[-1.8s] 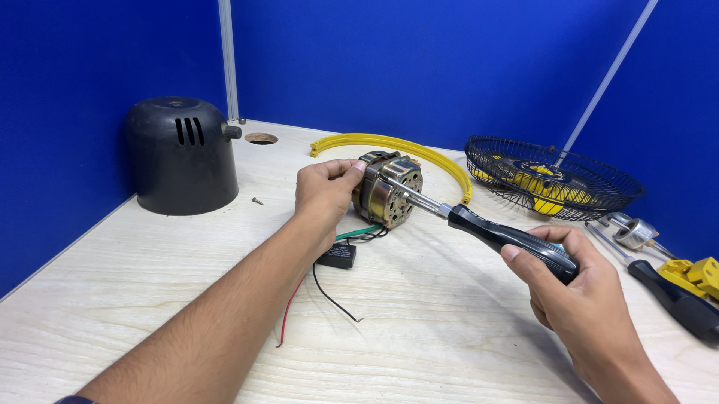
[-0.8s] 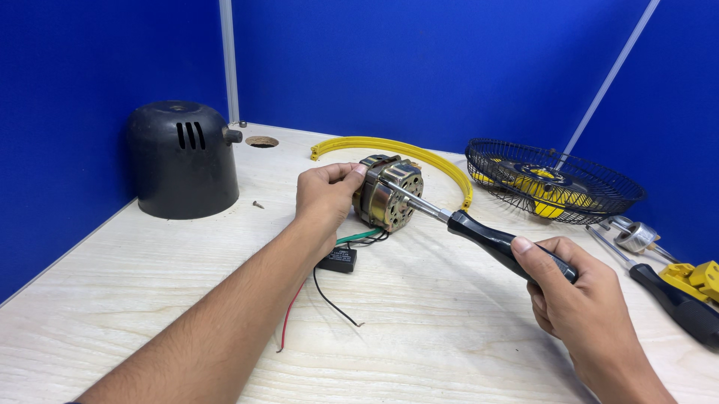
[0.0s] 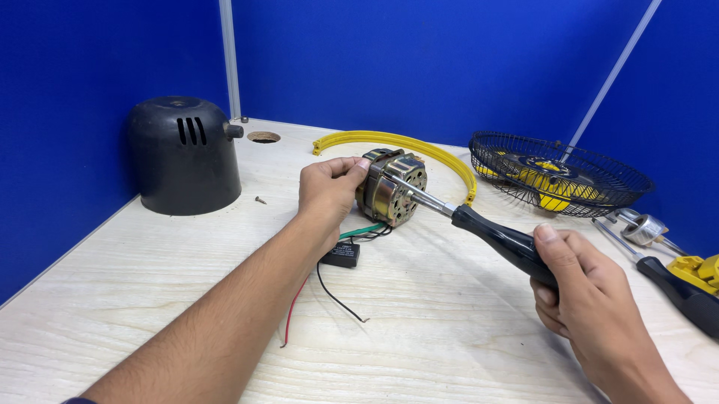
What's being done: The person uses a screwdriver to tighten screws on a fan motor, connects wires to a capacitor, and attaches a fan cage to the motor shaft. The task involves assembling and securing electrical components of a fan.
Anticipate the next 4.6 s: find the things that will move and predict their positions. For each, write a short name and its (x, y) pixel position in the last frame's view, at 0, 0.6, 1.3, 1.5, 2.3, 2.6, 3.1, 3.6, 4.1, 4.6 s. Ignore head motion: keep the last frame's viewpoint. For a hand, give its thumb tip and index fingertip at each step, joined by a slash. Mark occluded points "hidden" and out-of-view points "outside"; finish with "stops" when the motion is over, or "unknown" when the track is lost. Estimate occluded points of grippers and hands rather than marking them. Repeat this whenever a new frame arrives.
right hand: (541, 246)/(536, 261) (525, 253)/(534, 245) (535, 246)/(534, 267) (547, 238)/(533, 262) (521, 250)/(537, 240) (539, 237)/(538, 232) (514, 238)/(531, 218) (508, 238)/(517, 258) (506, 231)/(505, 270) (493, 247)/(499, 264)

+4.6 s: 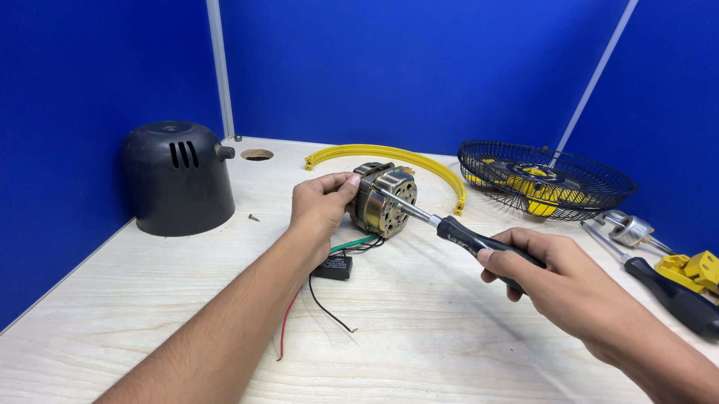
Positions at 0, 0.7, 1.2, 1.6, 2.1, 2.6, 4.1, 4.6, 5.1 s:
left hand: (356, 182)/(362, 182) (357, 180)/(361, 182) (358, 179)/(361, 179) (358, 180)/(361, 178) (360, 182)/(363, 183) (361, 181)/(363, 181) (359, 178)/(359, 177) (381, 197)/(368, 180) (379, 198)/(368, 183)
right hand: (479, 256)/(487, 273) (487, 244)/(474, 277) (483, 263)/(486, 277) (467, 261)/(482, 256) (478, 261)/(483, 278) (482, 236)/(479, 268) (490, 251)/(488, 271) (478, 246)/(475, 269) (498, 239)/(491, 265)

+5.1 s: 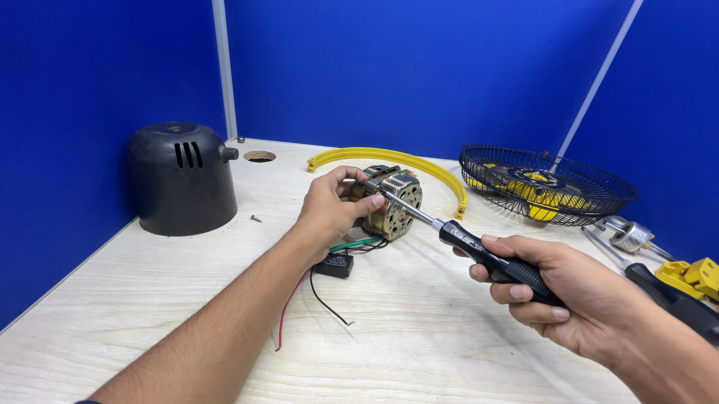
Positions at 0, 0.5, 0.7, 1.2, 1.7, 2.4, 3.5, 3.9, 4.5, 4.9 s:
black-handled screwdriver: (467, 242) (467, 243) (467, 243) (471, 243) (494, 226) (472, 235) (484, 234) stops
metal fan motor with wires: (386, 202) (386, 202) (386, 202) (386, 201) (383, 201) (387, 196) (409, 189) (398, 194) (412, 185) (411, 183)
black box capacitor: (334, 265) (334, 265) (334, 265) (334, 265) (334, 265) (334, 265) (330, 216) (329, 201) (346, 177) (364, 152)
left hand: (381, 202)/(370, 187) (383, 201)/(368, 185) (383, 201)/(369, 186) (383, 200)/(369, 184) (393, 202)/(350, 175) (392, 231)/(367, 195) (355, 190)/(368, 148) (347, 214)/(344, 184) (342, 163)/(332, 161) (371, 151)/(364, 150)
right hand: (499, 244)/(492, 270) (484, 261)/(484, 262) (475, 253)/(475, 265) (485, 251)/(480, 271) (501, 248)/(503, 237) (441, 211)/(465, 196) (401, 197)/(425, 182) (389, 210)/(418, 184) (387, 201)/(444, 170) (379, 203)/(444, 164)

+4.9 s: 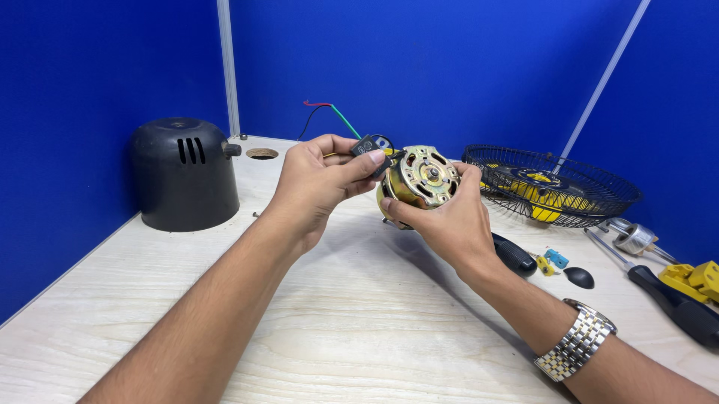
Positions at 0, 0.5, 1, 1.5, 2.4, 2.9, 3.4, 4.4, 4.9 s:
metal fan motor with wires: (418, 185) (405, 188) (394, 202) (400, 198) (391, 207) (390, 207) (388, 209) (388, 208) (386, 215)
black box capacitor: (372, 154) (328, 123) (358, 138) (375, 153) (378, 156) (378, 154) (381, 157) (379, 157) (376, 163)
left hand: (378, 152)/(371, 151) (350, 117)/(353, 120) (368, 139)/(370, 148) (380, 150)/(378, 165) (383, 155)/(383, 166) (382, 151)/(383, 165) (377, 174)/(379, 172) (379, 173)/(360, 170) (379, 173)/(381, 175)
right hand: (385, 205)/(452, 166) (373, 224)/(434, 167) (374, 248)/(419, 168) (376, 244)/(425, 168) (399, 192)/(393, 169) (395, 174)/(390, 164) stops

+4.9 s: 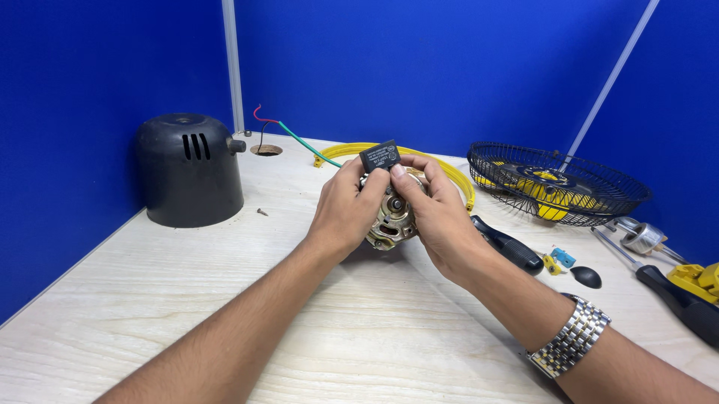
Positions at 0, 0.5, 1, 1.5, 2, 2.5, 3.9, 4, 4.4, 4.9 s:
black-handled screwdriver: (488, 232) (488, 232) (488, 232) (488, 232) (488, 232) (488, 232) (488, 232) (479, 228) (484, 210) (498, 207)
black box capacitor: (380, 156) (394, 163) (405, 175) (410, 187) (417, 214) (415, 233) stops
left hand: (383, 166)/(384, 169) (397, 182)/(377, 172) (400, 198)/(382, 180) (402, 208)/(383, 177) (398, 231)/(396, 178) (393, 217)/(415, 179) (440, 205)/(443, 209) (434, 194)/(436, 196) (413, 178)/(415, 173) (373, 145)/(382, 142)
right hand: (400, 169)/(393, 159) (401, 179)/(396, 161) (475, 212)/(468, 200) (556, 262)/(550, 252) (583, 249)/(579, 242) (560, 260)/(557, 255) (465, 200)/(461, 200) (472, 228)/(490, 203) (494, 226)/(497, 210) (501, 216)/(489, 213)

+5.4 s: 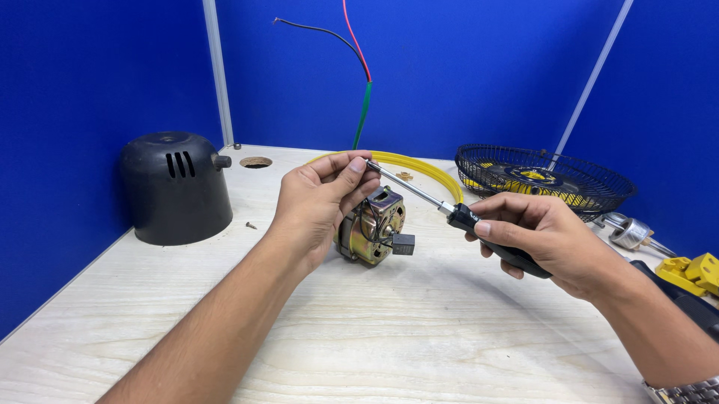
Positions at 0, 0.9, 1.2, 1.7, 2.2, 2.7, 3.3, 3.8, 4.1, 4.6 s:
black-handled screwdriver: (467, 220) (507, 189) (507, 189) (531, 247) (505, 270) (496, 267) (491, 254) (489, 256) (489, 254) (491, 259)
metal fan motor with wires: (370, 226) (370, 226) (371, 218) (373, 222) (382, 228) (386, 229) (384, 228) (371, 217) (365, 220) (356, 226)
black box capacitor: (403, 244) (403, 244) (406, 226) (372, 178) (392, 183) (395, 190) (394, 190) (396, 195) stops
small metal screw: (367, 162) (431, 97) (433, 101) (423, 178) (393, 207) hidden hidden hidden hidden hidden
left hand: (361, 162)/(372, 159) (396, 252)/(402, 212) (410, 230)/(401, 227) (369, 167)/(356, 183) (394, 182)/(382, 191) (398, 185)/(386, 196) (406, 192)/(385, 199) (413, 212)/(386, 199) (404, 210)/(385, 201) (404, 218)/(379, 200)
right hand: (478, 222)/(466, 217) (526, 191)/(510, 199) (524, 189)/(508, 195) (557, 255)/(537, 249) (523, 278)/(516, 275) (512, 278)/(510, 273) (498, 261)/(499, 261) (499, 261)/(498, 259) (506, 259)/(503, 258) (512, 264)/(502, 258)

